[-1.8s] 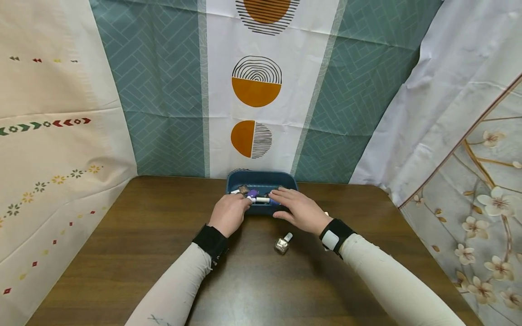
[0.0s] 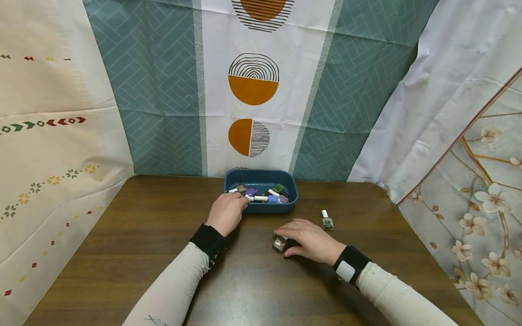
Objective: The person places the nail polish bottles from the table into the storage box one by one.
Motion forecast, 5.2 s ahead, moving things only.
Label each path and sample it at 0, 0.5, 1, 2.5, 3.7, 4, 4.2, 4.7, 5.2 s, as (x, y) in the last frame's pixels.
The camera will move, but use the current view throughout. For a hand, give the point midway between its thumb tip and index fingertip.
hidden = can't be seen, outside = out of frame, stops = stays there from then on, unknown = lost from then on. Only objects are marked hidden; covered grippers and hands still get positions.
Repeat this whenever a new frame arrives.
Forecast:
gold glitter nail polish bottle: (280, 243) (279, 243) (279, 244) (280, 246) (283, 218) (281, 212) (279, 208) (276, 199) (275, 190)
right hand: (278, 245) (277, 245) (277, 244) (278, 247) (281, 221) (280, 214) (277, 209) (275, 201) (274, 192)

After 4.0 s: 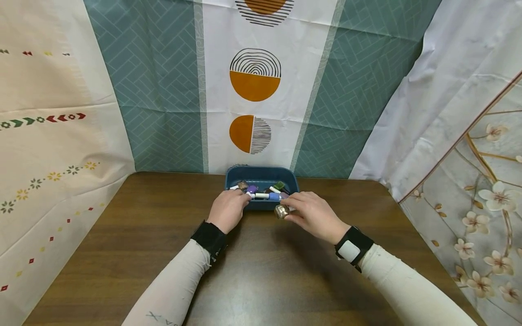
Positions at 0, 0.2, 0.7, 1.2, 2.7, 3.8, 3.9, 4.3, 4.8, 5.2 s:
gold glitter nail polish bottle: (282, 210) (280, 206) (278, 196) (276, 187) (266, 179) (264, 185) (264, 185) (264, 188) (262, 185) (262, 183)
right hand: (281, 212) (279, 207) (277, 199) (276, 189) (264, 182) (262, 188) (262, 188) (262, 188) (264, 184) (271, 184)

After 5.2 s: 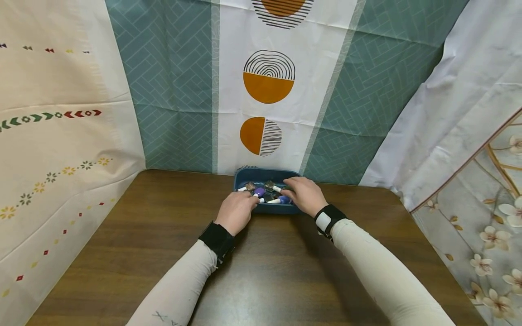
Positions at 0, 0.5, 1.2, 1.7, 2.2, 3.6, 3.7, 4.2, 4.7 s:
right hand: (280, 187) (292, 192) (306, 200) (316, 208) unknown

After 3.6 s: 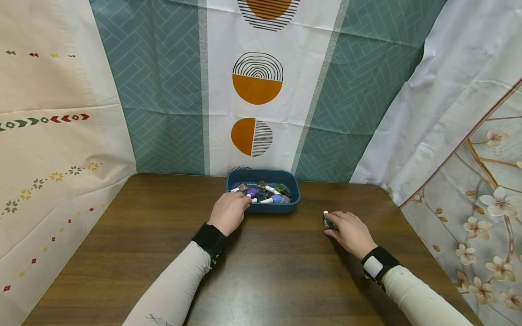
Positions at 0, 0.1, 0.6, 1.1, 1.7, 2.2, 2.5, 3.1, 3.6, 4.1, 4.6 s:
gray-green nail polish bottle: (328, 221) (328, 221) (328, 221) (326, 221) (323, 213) (312, 200) (303, 195) (293, 187) (285, 186) (285, 188) (284, 191)
right hand: (323, 224) (324, 225) (324, 225) (323, 226) (319, 217) (308, 204) (300, 198) (289, 191) (281, 189) stops

